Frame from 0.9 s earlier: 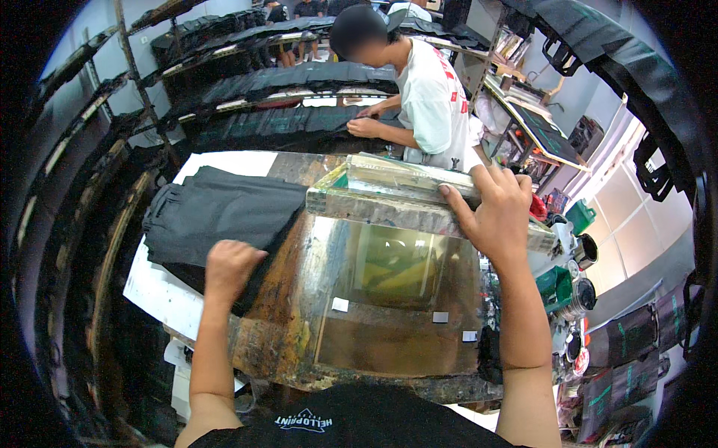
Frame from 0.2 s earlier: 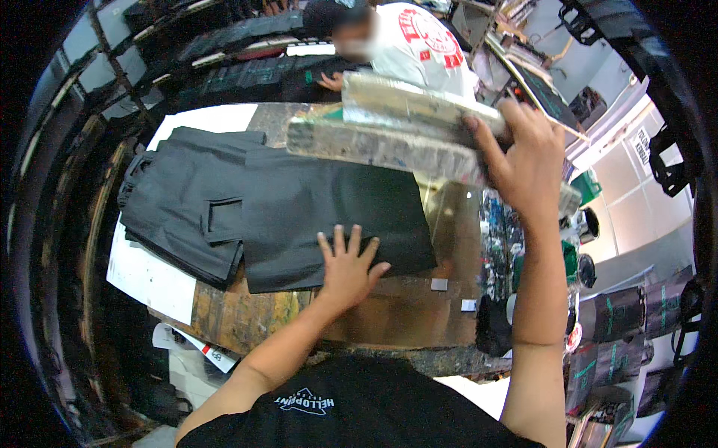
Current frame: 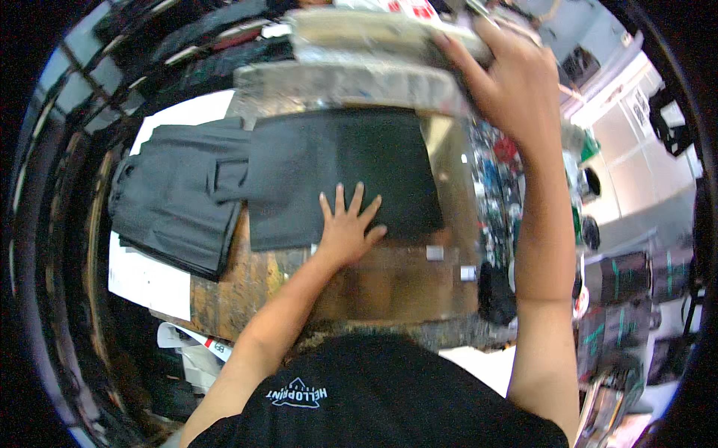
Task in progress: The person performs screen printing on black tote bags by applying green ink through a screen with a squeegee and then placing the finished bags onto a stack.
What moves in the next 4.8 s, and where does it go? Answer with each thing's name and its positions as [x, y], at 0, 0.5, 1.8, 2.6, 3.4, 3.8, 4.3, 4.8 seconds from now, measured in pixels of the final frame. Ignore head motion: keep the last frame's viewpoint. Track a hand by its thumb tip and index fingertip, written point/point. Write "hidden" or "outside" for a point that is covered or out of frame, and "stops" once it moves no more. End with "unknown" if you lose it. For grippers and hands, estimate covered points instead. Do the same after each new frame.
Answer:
black tote bag: [339, 189] [381, 177] [277, 160] stops
wooden screen printing frame: [376, 90] [410, 87] [386, 173] [383, 186] [389, 178] stops
wooden squeegee: [387, 36] [371, 39] [371, 222] [371, 102] [366, 95] [374, 105] [378, 180] [378, 235]
right hand: [433, 45]/[473, 40] [421, 15]/[468, 52] [417, 240]/[420, 210] [393, 119]/[396, 91] [394, 101]/[389, 81] [398, 107]/[393, 97] [413, 184]/[408, 172] [417, 239]/[413, 226]

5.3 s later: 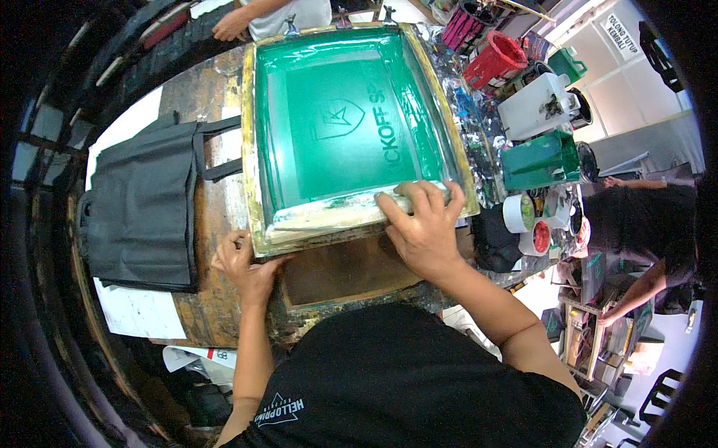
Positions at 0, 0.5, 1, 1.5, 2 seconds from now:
black tote bag: [222, 149] [222, 149] [344, 129] [262, 155] [174, 154]
wooden screen printing frame: [350, 132] [336, 75] [333, 32] [331, 20] [327, 29]
wooden squeegee: [346, 217] [293, 26] outside outside outside
left hand: [284, 255]/[252, 230] [247, 166]/[185, 146] [262, 196]/[241, 167] [125, 165]/[125, 140] [100, 208]/[81, 204]
right hand: [390, 220]/[379, 196] outside outside outside outside

